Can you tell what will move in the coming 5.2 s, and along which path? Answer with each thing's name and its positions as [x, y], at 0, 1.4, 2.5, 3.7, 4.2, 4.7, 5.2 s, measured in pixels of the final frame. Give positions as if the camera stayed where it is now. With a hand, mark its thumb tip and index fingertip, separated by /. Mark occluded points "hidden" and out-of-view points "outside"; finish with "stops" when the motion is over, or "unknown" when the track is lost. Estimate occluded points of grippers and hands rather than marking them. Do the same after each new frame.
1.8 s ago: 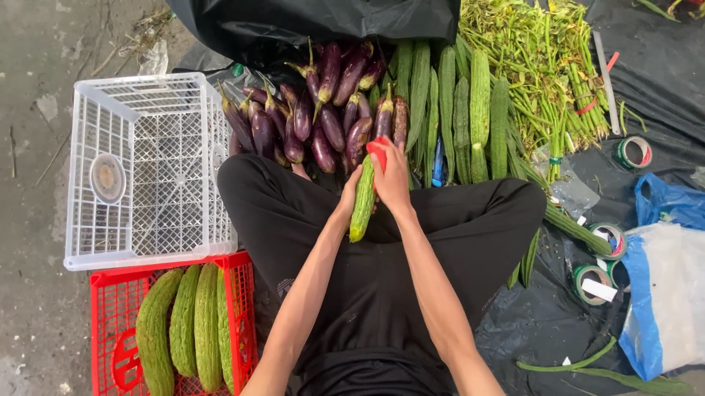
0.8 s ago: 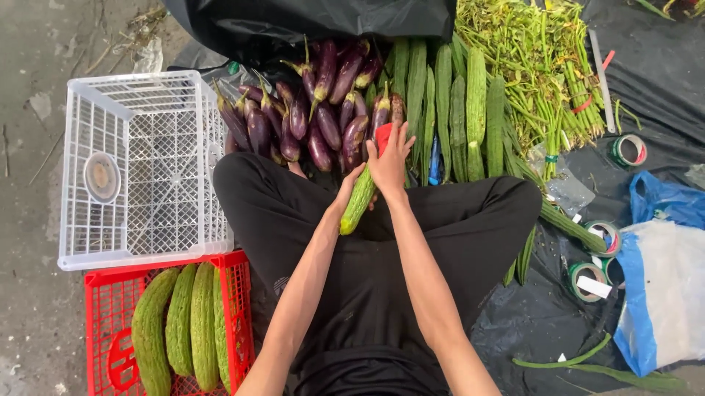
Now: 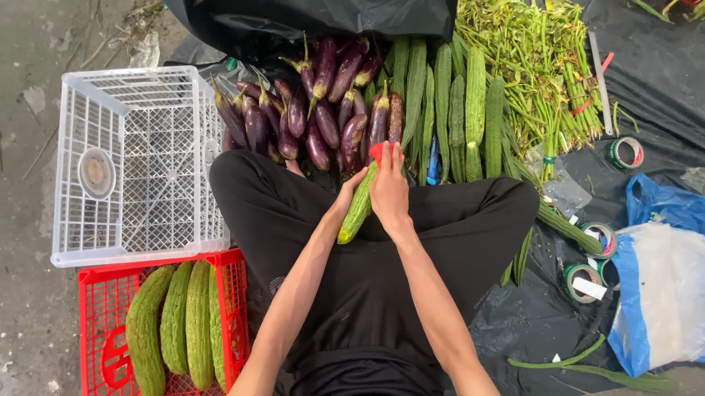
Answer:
light green bitter gourd with yellow tip: [359, 204] [366, 194] [374, 213] stops
red cloth: [379, 153] [371, 185] [405, 173] [403, 200] [404, 206] [404, 205] [402, 196]
left hand: [365, 168]/[377, 183] [365, 162]/[374, 174] [392, 176]/[395, 195] [383, 185]/[397, 198] stops
right hand: [381, 172]/[387, 143] [367, 204]/[366, 176] [399, 179]/[408, 156] [413, 165]/[395, 175] [405, 167]/[407, 195] [404, 165]/[411, 196] [409, 168]/[401, 172]

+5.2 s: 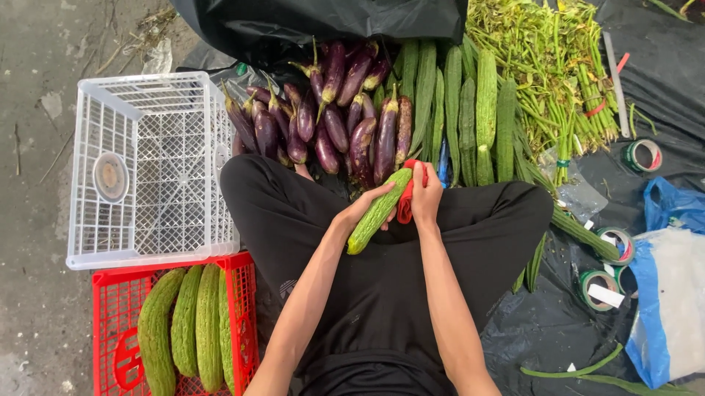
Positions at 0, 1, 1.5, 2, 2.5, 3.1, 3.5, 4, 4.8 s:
light green bitter gourd with yellow tip: [379, 210] [372, 211] [376, 222] [387, 220] [377, 209] [408, 200] [398, 209] [374, 221] [216, 305]
red cloth: [409, 192] [376, 183] [405, 194] [425, 195] [403, 192] [420, 210] [416, 207] [414, 200] [417, 192]
left hand: [391, 183]/[400, 195] [372, 179]/[382, 182] [389, 185]/[395, 208] [402, 201]/[408, 203] [382, 179]/[379, 167] [381, 176]/[403, 170] [391, 183]/[393, 163] [364, 178]/[385, 186] [221, 281]/[206, 268]
right hand: [416, 165]/[408, 169] [364, 169]/[371, 173] [393, 165]/[396, 178] [423, 158]/[417, 173] [396, 176]/[405, 149] [436, 165]/[419, 174] [428, 162]/[412, 166] [429, 163]/[415, 164] [406, 160]/[405, 155]

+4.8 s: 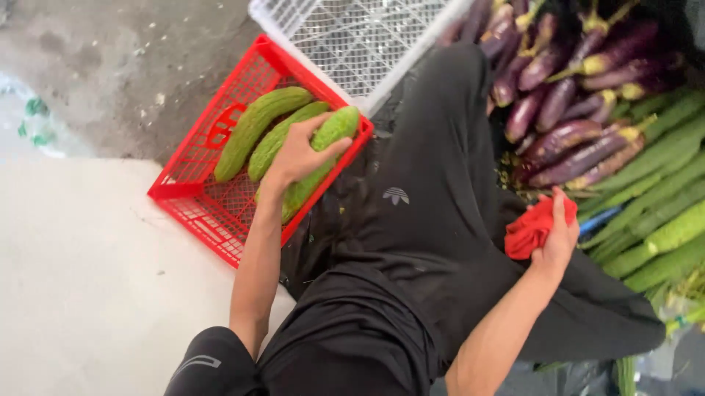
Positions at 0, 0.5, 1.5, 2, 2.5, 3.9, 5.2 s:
light green bitter gourd with yellow tip: [318, 157] [308, 160] [333, 196] stops
red cloth: [534, 228] [522, 225] [520, 237] [513, 235] [565, 245] [621, 251] [529, 247]
slender light green bitter gourd: [681, 228] [681, 228] [681, 228] [681, 228] [681, 228] [665, 229] [531, 237]
left hand: [345, 146]/[340, 122] [336, 152]/[320, 131] unknown
right hand: [561, 196]/[561, 190] [552, 195]/[548, 189] [546, 210]/[543, 204] [539, 207]/[534, 200] [595, 218]/[595, 234] [621, 234]/[630, 236] [589, 242]/[562, 241]

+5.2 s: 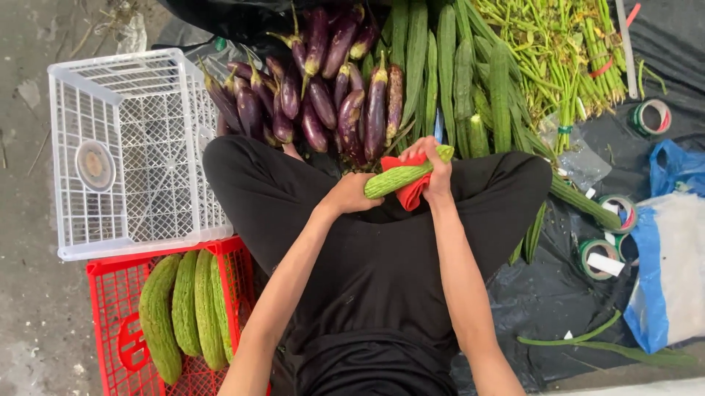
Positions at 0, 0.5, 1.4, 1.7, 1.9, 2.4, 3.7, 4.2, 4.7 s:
red cloth: [409, 183] [416, 174] [407, 176] [408, 176] [409, 174] [416, 172] [387, 161] [382, 131] [399, 123]
slender light green bitter gourd: [408, 173] [405, 162] [413, 157] [413, 159] [413, 157] [410, 163] [378, 147] stops
left hand: [382, 204]/[377, 189] [389, 192]/[372, 182] [385, 191]/[373, 172] [385, 191]/[373, 172] [385, 191]/[373, 172] [383, 192]/[373, 176] [367, 182]/[363, 154] stops
right hand: [432, 142]/[421, 157] [464, 139]/[440, 126] [408, 156]/[410, 139] [408, 152]/[410, 138] [413, 149]/[412, 138] [431, 143]/[429, 138] [364, 173]/[386, 134] [379, 114]/[385, 94] [399, 91]/[420, 59]

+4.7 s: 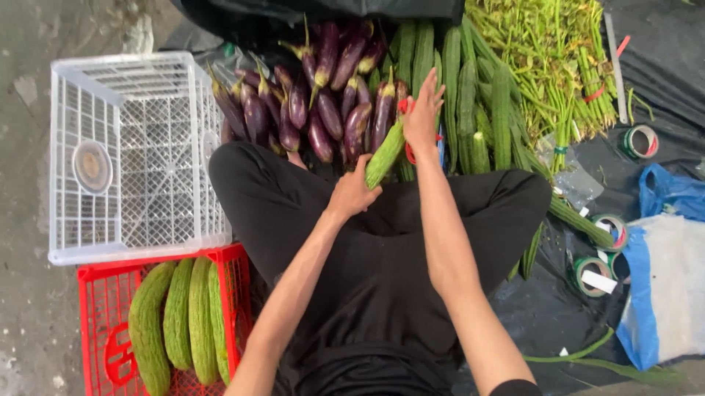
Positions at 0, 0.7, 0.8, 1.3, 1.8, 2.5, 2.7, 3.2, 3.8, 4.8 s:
red cloth: [409, 128] [422, 147] [431, 142] [447, 129] [418, 161] [398, 167] [402, 165] [386, 177] [457, 159] [404, 170]
slender light green bitter gourd: [388, 151] [394, 149] [396, 148] [396, 148] [401, 153] [404, 179] [404, 179] [404, 179] [411, 176] [378, 166]
left hand: [374, 186]/[370, 154] [380, 182]/[375, 151] [380, 182]/[376, 152] [378, 182]/[373, 156] [378, 155]/[378, 134] [382, 163]/[376, 139] [380, 159]/[378, 133] [391, 175]/[390, 139] [399, 210]/[399, 165] [389, 186]/[385, 187]
right hand: [411, 95]/[434, 65] [408, 155]/[426, 122] [420, 143]/[446, 121] [433, 149]/[455, 120] [420, 169]/[426, 158] [399, 173]/[431, 145] [392, 172]/[441, 142] [373, 201]/[382, 152] [453, 158]/[491, 135] [399, 166]/[402, 139]

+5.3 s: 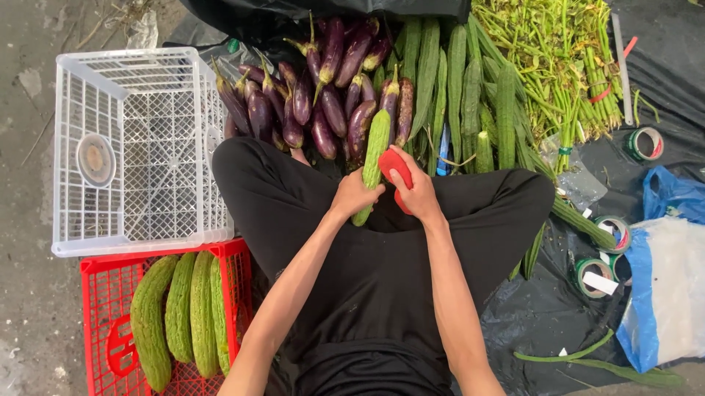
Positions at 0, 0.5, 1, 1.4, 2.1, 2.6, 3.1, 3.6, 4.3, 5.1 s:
red cloth: [397, 175] [390, 177] [391, 179] [390, 177] [390, 165] [391, 168] [379, 172] [373, 153] [376, 112] [396, 183]
left hand: [381, 189]/[374, 186] [378, 178]/[372, 181] [378, 180]/[372, 185] [377, 180]/[371, 183] [380, 181]/[373, 182] [374, 159]/[375, 155] [350, 161]/[367, 163] [351, 160]/[361, 165] [351, 156]/[357, 162] [349, 159]/[361, 166]
right hand: [389, 170]/[390, 144] [378, 177]/[379, 151] [380, 177]/[380, 153] [380, 177]/[380, 149] [387, 183]/[389, 139] [384, 182]/[384, 146] [369, 185]/[366, 161] [366, 160]/[364, 140] [376, 110]/[375, 102] [387, 174]/[386, 164]

